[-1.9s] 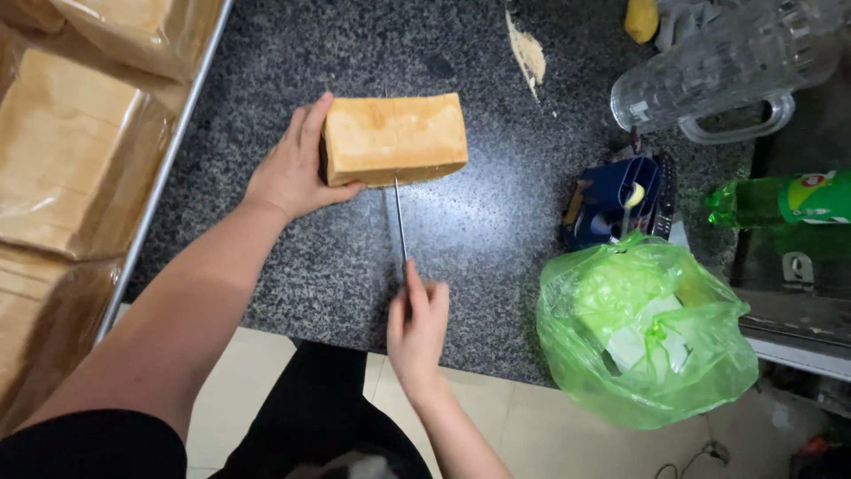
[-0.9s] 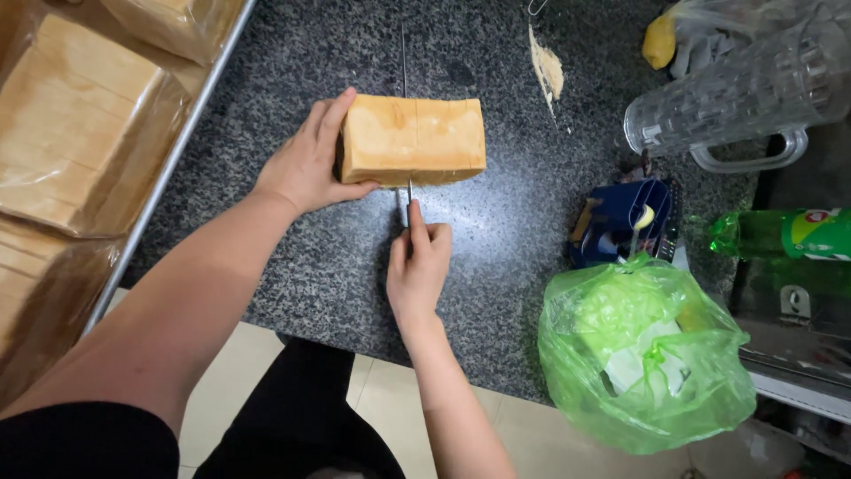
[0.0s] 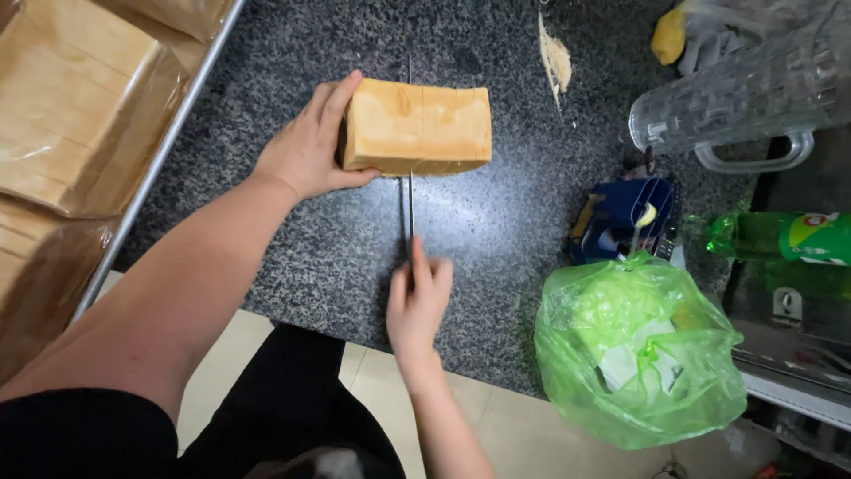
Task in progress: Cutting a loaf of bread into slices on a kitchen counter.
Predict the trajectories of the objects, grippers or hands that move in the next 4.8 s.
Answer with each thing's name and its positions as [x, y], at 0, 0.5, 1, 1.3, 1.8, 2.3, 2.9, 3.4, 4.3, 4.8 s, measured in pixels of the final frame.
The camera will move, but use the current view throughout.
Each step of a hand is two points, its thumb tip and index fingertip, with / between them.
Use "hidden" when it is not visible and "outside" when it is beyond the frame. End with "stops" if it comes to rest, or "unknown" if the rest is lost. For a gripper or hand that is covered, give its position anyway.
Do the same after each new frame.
unwrapped loaf of bread: [418, 128] [417, 127] [416, 126] [415, 126] [414, 127] [415, 125] [415, 121] [414, 127] [444, 120] [464, 122]
long bread knife: [411, 184] [410, 131] [408, 208] [411, 133] [408, 188] [411, 214] [408, 171] [428, 125] [529, 172] [458, 158]
left hand: [372, 179]/[354, 72] [370, 182]/[353, 72] [370, 181]/[352, 70] [372, 181]/[354, 71] [371, 183]/[352, 72] [372, 179]/[350, 72] [370, 176]/[351, 68] [367, 182]/[344, 76] [405, 181]/[370, 62] [437, 167]/[437, 70]
right hand: [405, 268]/[418, 236] [402, 220]/[414, 185] [405, 291]/[415, 260] [407, 222]/[418, 188] [406, 271]/[416, 238] [413, 299]/[421, 265] [409, 258]/[418, 223] [424, 240]/[442, 200] [502, 271]/[515, 252] [457, 257]/[467, 234]

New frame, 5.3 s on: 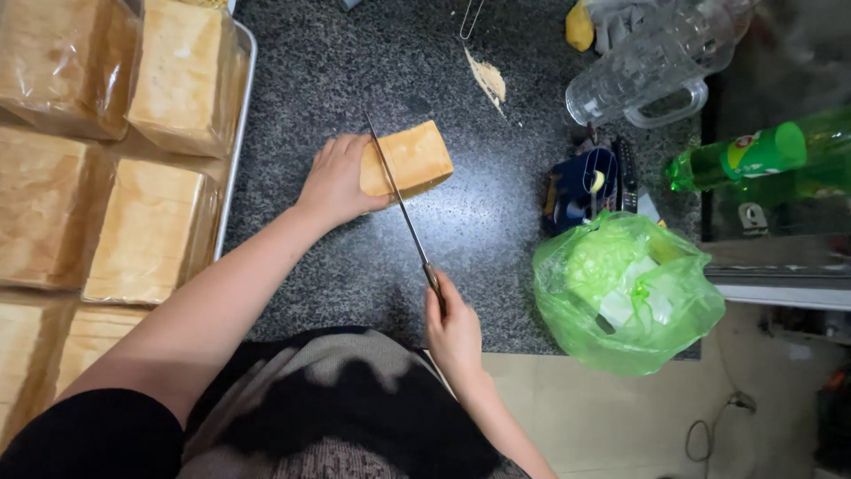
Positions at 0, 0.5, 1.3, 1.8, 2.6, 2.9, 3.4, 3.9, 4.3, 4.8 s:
unwrapped loaf of bread: [396, 162] [395, 163] [394, 164] [386, 163] [383, 172] stops
long bread knife: [406, 217] [391, 184] [395, 211] [397, 229] [398, 232] [379, 180] [383, 201] [400, 242] [383, 195] [379, 187]
left hand: [386, 200]/[368, 135] [382, 203]/[365, 136] [379, 201]/[365, 137] [374, 203]/[325, 126] [354, 225]/[336, 170] [353, 226]/[335, 168] [352, 228]/[332, 167] [352, 228]/[332, 168] [350, 226]/[325, 162] [351, 225]/[315, 157]
right hand: [430, 293]/[433, 275] [413, 255]/[417, 236] [415, 283]/[419, 264] [419, 305]/[423, 283] [415, 307]/[421, 286] [395, 255]/[399, 233] [402, 275]/[405, 253] [416, 320]/[420, 296] [400, 268]/[405, 248] [395, 259]/[400, 238]

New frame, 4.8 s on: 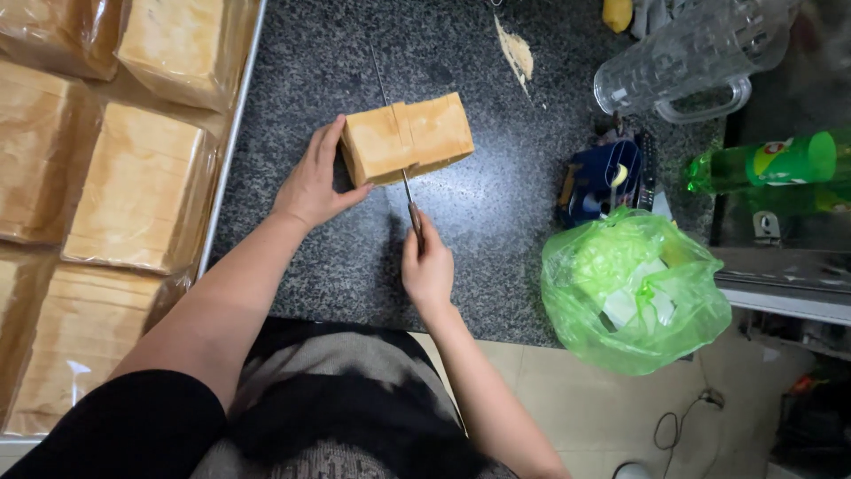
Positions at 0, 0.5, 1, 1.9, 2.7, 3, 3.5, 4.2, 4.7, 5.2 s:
long bread knife: [400, 153] [413, 206] [415, 212] [409, 196] [399, 161] [411, 206] [397, 152] [399, 161] [398, 161] [412, 217]
right hand: [412, 231]/[418, 209] [425, 282]/[432, 260] [429, 289]/[434, 266] [422, 266]/[427, 245] [411, 234]/[415, 212] [425, 283]/[430, 259] [410, 230]/[415, 207] [413, 235]/[417, 213] [408, 230]/[412, 211] [425, 288]/[430, 267]

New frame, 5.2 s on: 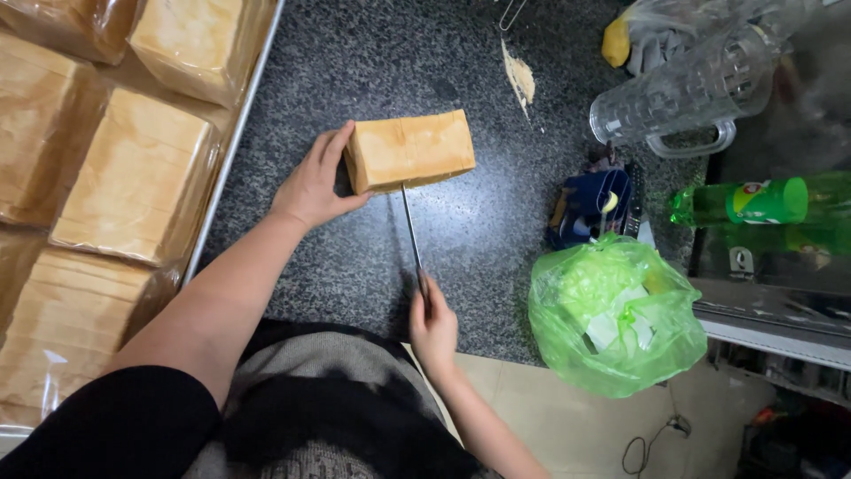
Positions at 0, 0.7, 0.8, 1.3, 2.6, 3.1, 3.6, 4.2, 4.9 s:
long bread knife: [410, 224] [409, 222] [401, 184] [411, 228] [407, 221] [397, 164] [396, 174] [405, 221] [403, 209]
right hand: [418, 294]/[424, 274] [418, 291]/[423, 271] [409, 256]/[414, 235] [419, 295]/[426, 275] [415, 288]/[423, 267] [402, 239]/[408, 211] [401, 248]/[410, 223] [411, 289]/[418, 264] [412, 280]/[418, 255]

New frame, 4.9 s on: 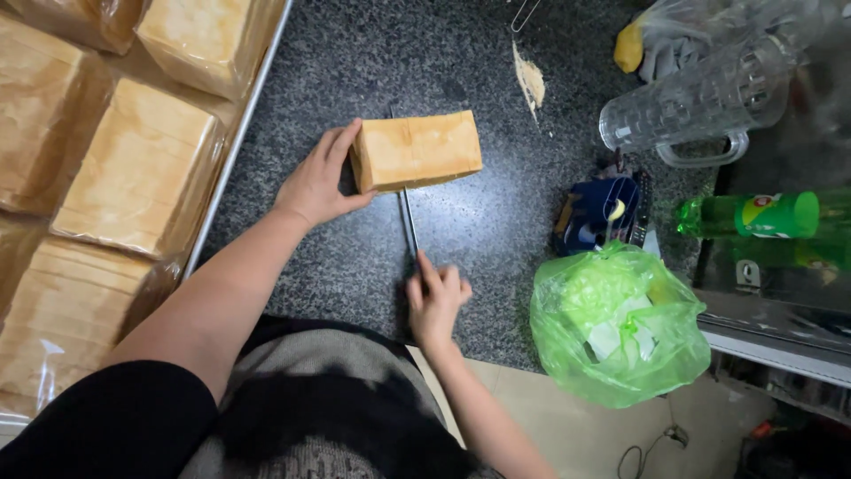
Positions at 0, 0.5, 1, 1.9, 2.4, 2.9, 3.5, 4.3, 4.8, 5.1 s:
unwrapped loaf of bread: [416, 152] [416, 150] [415, 150] [430, 139] [428, 136] [434, 134] [432, 135] stops
long bread knife: [408, 209] [410, 220] [397, 159] [423, 161] [419, 164] [422, 169] [420, 163] [415, 156] [421, 198] [408, 155]
left hand: [371, 197]/[354, 119] [370, 197]/[354, 118] [369, 196]/[351, 118] [409, 184]/[400, 99] [406, 176]/[397, 102] [408, 175]/[400, 100] [406, 177]/[399, 100] stops
right hand: [415, 281]/[422, 256] [416, 288]/[422, 261] [404, 232]/[409, 207] [429, 246]/[435, 219] [429, 254]/[433, 227] [433, 255]/[438, 226] [429, 251]/[434, 223] [422, 239]/[428, 209] [432, 280]/[436, 252] [420, 240]/[423, 212]

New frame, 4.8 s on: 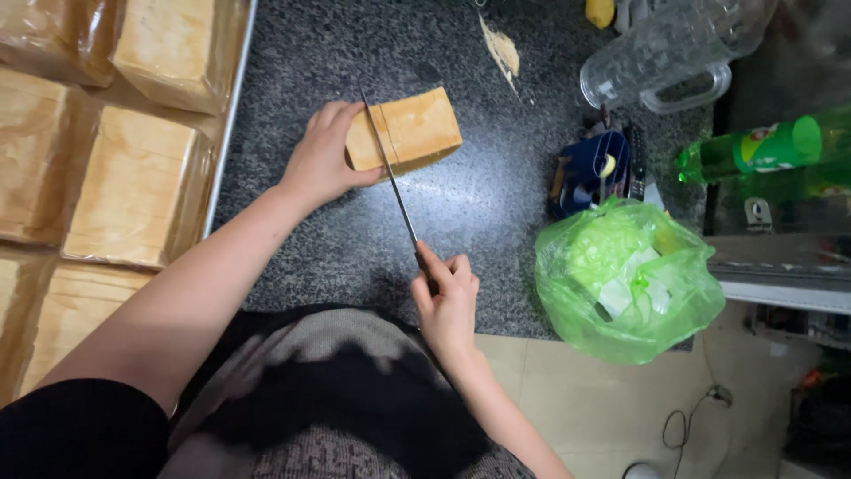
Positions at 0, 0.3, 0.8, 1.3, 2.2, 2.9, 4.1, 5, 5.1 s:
unwrapped loaf of bread: [402, 133] [396, 133] [396, 135] [393, 135] [354, 120] [354, 120] [412, 142] stops
long bread knife: [398, 196] [378, 155] [376, 152] [377, 160] [367, 187] [409, 196] [405, 158] [413, 204] [423, 235]
left hand: [377, 175]/[359, 104] [376, 175]/[356, 105] [372, 176]/[350, 103] [371, 180]/[351, 106] [474, 257]/[446, 127] [571, 265]/[563, 69] [386, 189]/[357, 120] stops
right hand: [419, 275]/[419, 247] [402, 237]/[401, 209] [397, 229]/[397, 202] [395, 233]/[396, 208] [379, 263]/[384, 236] [424, 280]/[429, 257] [422, 221]/[425, 199] [431, 272]/[434, 250] [441, 302]/[443, 278]

